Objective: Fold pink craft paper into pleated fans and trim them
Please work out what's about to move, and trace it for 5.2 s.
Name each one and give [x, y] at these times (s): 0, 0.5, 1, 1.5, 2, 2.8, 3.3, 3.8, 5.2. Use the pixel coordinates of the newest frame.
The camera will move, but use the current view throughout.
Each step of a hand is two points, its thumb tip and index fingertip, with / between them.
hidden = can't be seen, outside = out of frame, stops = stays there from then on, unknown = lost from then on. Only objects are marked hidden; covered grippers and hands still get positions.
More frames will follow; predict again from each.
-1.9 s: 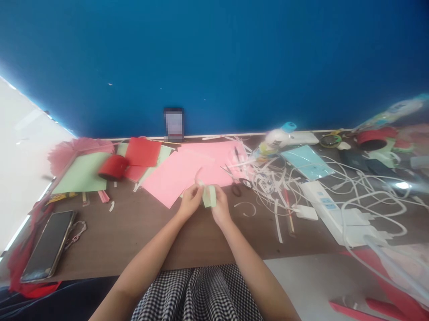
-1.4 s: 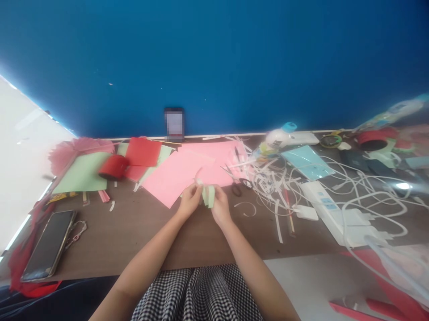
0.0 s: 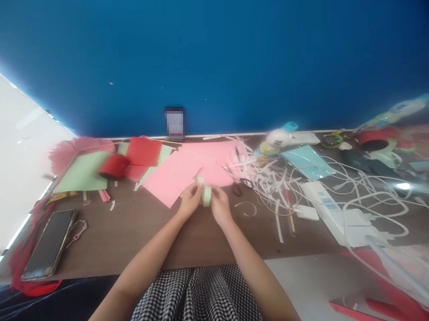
light green paper offcut: [207, 196] [209, 194] [210, 195] [207, 196] [210, 195] [216, 192] [251, 185] [247, 183] [247, 183]
left hand: [203, 185]/[202, 193] [204, 186]/[201, 194] [203, 185]/[201, 193] [203, 185]/[200, 193] [201, 184]/[201, 191] [202, 184]/[202, 192] [208, 189]/[208, 193] [208, 194]/[210, 199] [205, 196]/[202, 205]
right hand: [207, 190]/[207, 188] [207, 191]/[207, 189] [206, 191]/[206, 188] [207, 190]/[207, 189] [207, 191]/[207, 189] [210, 191]/[211, 191] [263, 186]/[276, 177] [213, 195]/[210, 193] [215, 196]/[211, 196]

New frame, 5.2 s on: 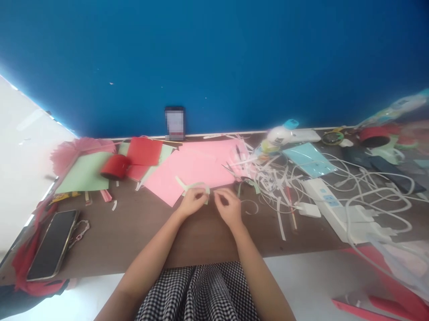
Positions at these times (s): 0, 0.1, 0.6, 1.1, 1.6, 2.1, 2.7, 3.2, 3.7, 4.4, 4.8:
narrow light green paper strip: [200, 185] [200, 186] [200, 186] [200, 185] [201, 186] [202, 186] [202, 187] [201, 186] [203, 195] [201, 198] [202, 192]
left hand: [206, 195]/[204, 203] [207, 195]/[203, 204] [207, 195]/[201, 203] [208, 195]/[202, 203] [208, 195]/[201, 202] [208, 195]/[202, 203] [210, 196]/[203, 204] [209, 195]/[204, 204] [220, 217]/[216, 222] [197, 196]/[198, 198] [200, 193]/[204, 189]
right hand: [217, 195]/[212, 195] [214, 196]/[211, 196] [213, 197]/[210, 198] [213, 197]/[211, 198] [213, 198]/[210, 199] [213, 198]/[211, 199] [215, 198]/[212, 198] [232, 189]/[229, 190] [217, 199]/[217, 202] [209, 194]/[202, 187] [203, 192]/[200, 189]

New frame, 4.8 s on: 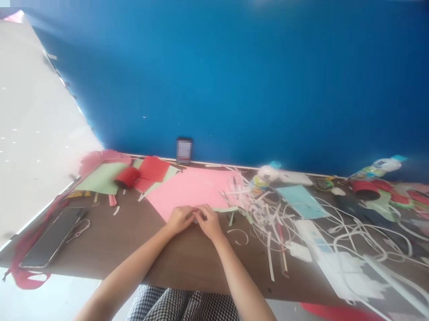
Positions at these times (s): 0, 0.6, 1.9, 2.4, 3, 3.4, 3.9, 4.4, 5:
narrow light green paper strip: [196, 211] [202, 206] [184, 198] [187, 200] stops
thin roll of white tape: hidden hidden [197, 195] [200, 206] [194, 206] [199, 205] [206, 203] stops
left hand: [193, 212]/[198, 210] [189, 205]/[189, 200] [189, 201]/[187, 189] [188, 205]/[192, 194] [189, 202]/[191, 199] [190, 201]/[191, 195] [190, 201]/[188, 199] [191, 207]/[191, 198] [192, 206]/[188, 199]
right hand: [196, 211]/[194, 208] [220, 202]/[217, 196] [209, 198]/[205, 195] [208, 202]/[206, 196] [200, 206]/[199, 203] [210, 200]/[208, 199] [203, 207]/[196, 204] stops

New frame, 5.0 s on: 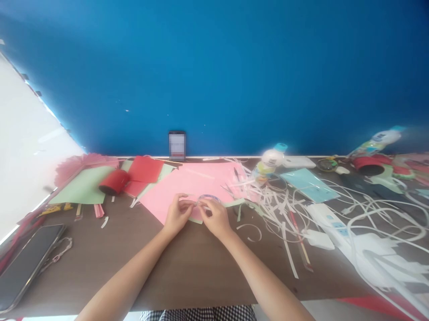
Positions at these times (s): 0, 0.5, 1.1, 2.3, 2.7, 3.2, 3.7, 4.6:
left hand: [194, 206]/[188, 198] [193, 207]/[189, 199] [194, 208]/[191, 200] [192, 204]/[187, 201] [194, 204]/[198, 202] [184, 196]/[190, 195] [179, 192]/[185, 192] [177, 190]/[183, 191]

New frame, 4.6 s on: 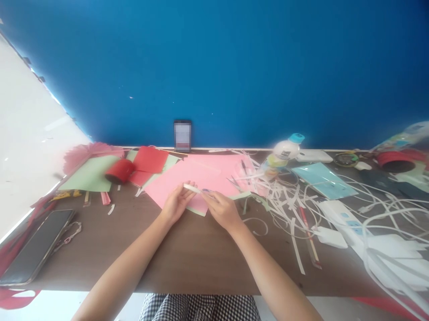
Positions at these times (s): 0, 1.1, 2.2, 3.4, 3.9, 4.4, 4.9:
narrow light green paper strip: [192, 188] [188, 185] [185, 185] [190, 187] [195, 192] [187, 192] [183, 189]
left hand: [182, 181]/[188, 182] [181, 180]/[187, 179] [184, 181]/[189, 181] [199, 196]/[198, 185] [197, 196]/[200, 186] [189, 186]/[200, 188] [189, 185]/[198, 187]

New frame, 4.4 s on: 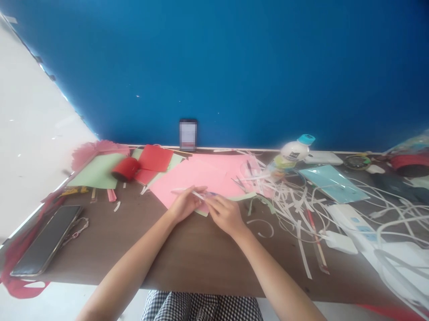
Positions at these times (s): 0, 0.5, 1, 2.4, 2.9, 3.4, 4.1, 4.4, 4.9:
left hand: [194, 186]/[205, 188] [194, 185]/[203, 187] [204, 198]/[205, 186] [200, 193]/[205, 190] [201, 193]/[207, 191] [201, 195]/[203, 191] [204, 196]/[206, 193] [205, 195]/[207, 191] [201, 192]/[207, 192]

